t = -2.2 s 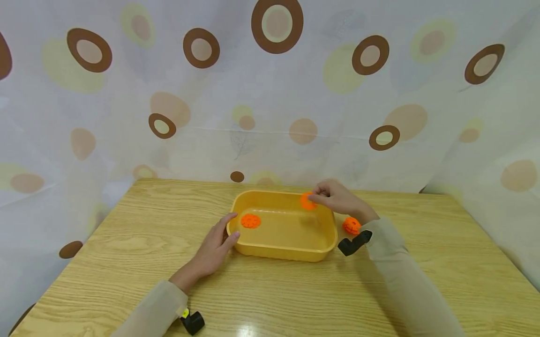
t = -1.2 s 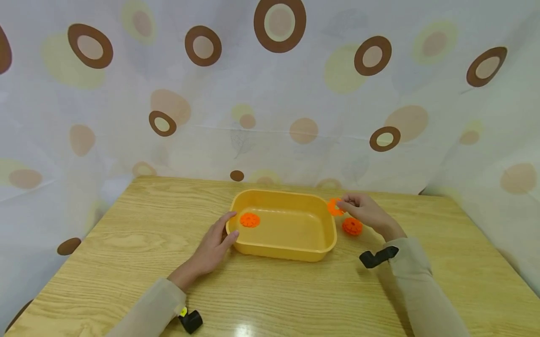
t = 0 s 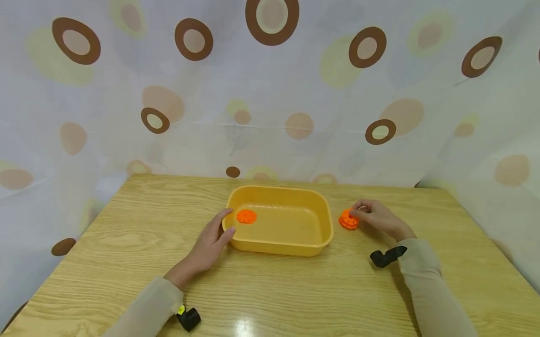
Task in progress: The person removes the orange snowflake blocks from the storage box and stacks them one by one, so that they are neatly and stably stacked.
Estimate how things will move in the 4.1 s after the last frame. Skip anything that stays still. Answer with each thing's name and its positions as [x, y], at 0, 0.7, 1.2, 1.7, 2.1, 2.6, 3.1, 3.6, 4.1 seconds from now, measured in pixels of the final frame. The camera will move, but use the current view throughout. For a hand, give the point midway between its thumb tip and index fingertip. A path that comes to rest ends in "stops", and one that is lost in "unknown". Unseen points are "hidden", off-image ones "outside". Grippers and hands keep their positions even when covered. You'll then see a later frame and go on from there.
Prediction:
right hand: [353, 212] [352, 210] [353, 204] [349, 197] [341, 193] [328, 191] [310, 188] [293, 188] [276, 190]

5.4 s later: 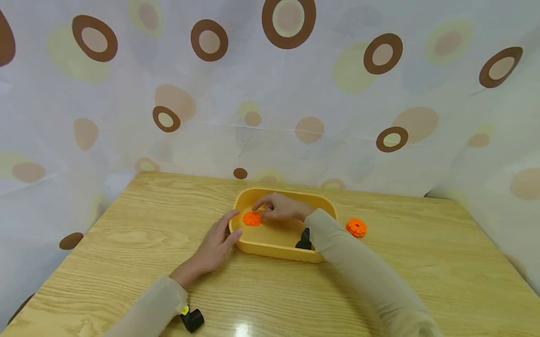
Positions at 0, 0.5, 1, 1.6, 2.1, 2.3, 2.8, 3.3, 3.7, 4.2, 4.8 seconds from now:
orange snowflake block: [254, 219] [253, 218] [253, 219] [256, 218] [256, 218] [256, 218] [257, 219] [258, 219] [261, 220] [263, 221] [265, 212]
orange snowflake block: [251, 219] [252, 218] [251, 219] [254, 219] [255, 219] [250, 227] stops
right hand: [264, 212] [261, 215] [261, 217] [264, 217] [266, 218] [267, 218] [258, 222] [264, 217] [267, 220] [270, 221] [272, 212]

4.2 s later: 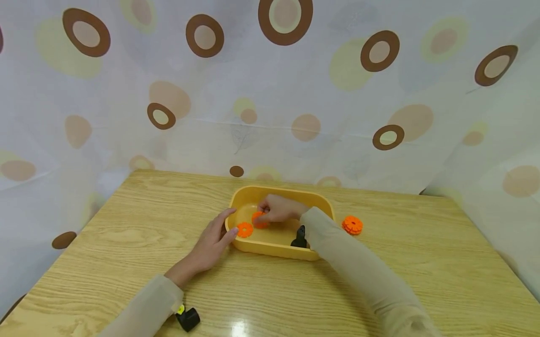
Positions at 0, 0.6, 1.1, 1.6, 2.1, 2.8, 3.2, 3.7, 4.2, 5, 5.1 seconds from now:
orange snowflake block: [260, 219] [261, 210] [265, 205] [276, 199] [294, 197] [315, 193] [325, 197] [338, 201] [350, 209] [354, 220] [354, 219]
right hand: [267, 219] [269, 210] [273, 206] [286, 199] [302, 197] [319, 193] [330, 199] [344, 203] [356, 208] [360, 217] [361, 218]

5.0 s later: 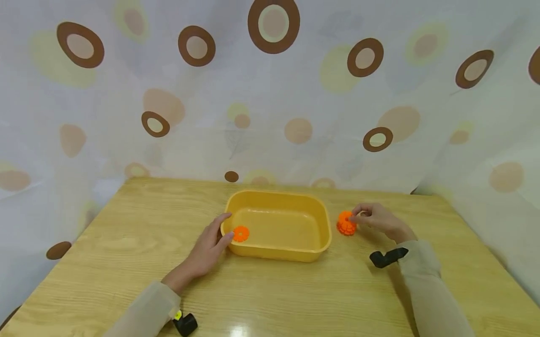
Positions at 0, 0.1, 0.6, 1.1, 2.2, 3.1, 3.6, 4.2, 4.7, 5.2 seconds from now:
right hand: [352, 218] [354, 218] [353, 218] [352, 205] [322, 197] [288, 209] [270, 215] [260, 213] [252, 216] [250, 227]

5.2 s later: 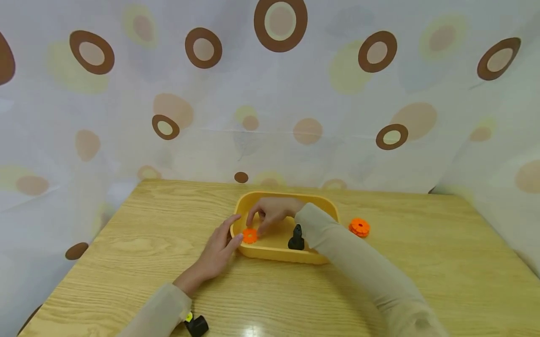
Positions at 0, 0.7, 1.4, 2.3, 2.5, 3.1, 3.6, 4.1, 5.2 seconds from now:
orange snowflake block: [250, 236] [250, 235] [255, 227] [257, 213] [260, 210] [284, 207] [308, 206] [332, 209] [361, 222]
right hand: [260, 229] [258, 232] [265, 229] [263, 213] [267, 209] [290, 205] [318, 206] [337, 207] [365, 220]

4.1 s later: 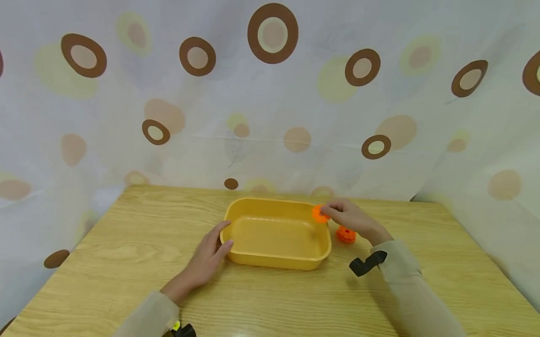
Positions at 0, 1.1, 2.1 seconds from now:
orange snowflake block: [321, 214] [348, 227] [345, 230]
right hand: [326, 213] [352, 225] [351, 220]

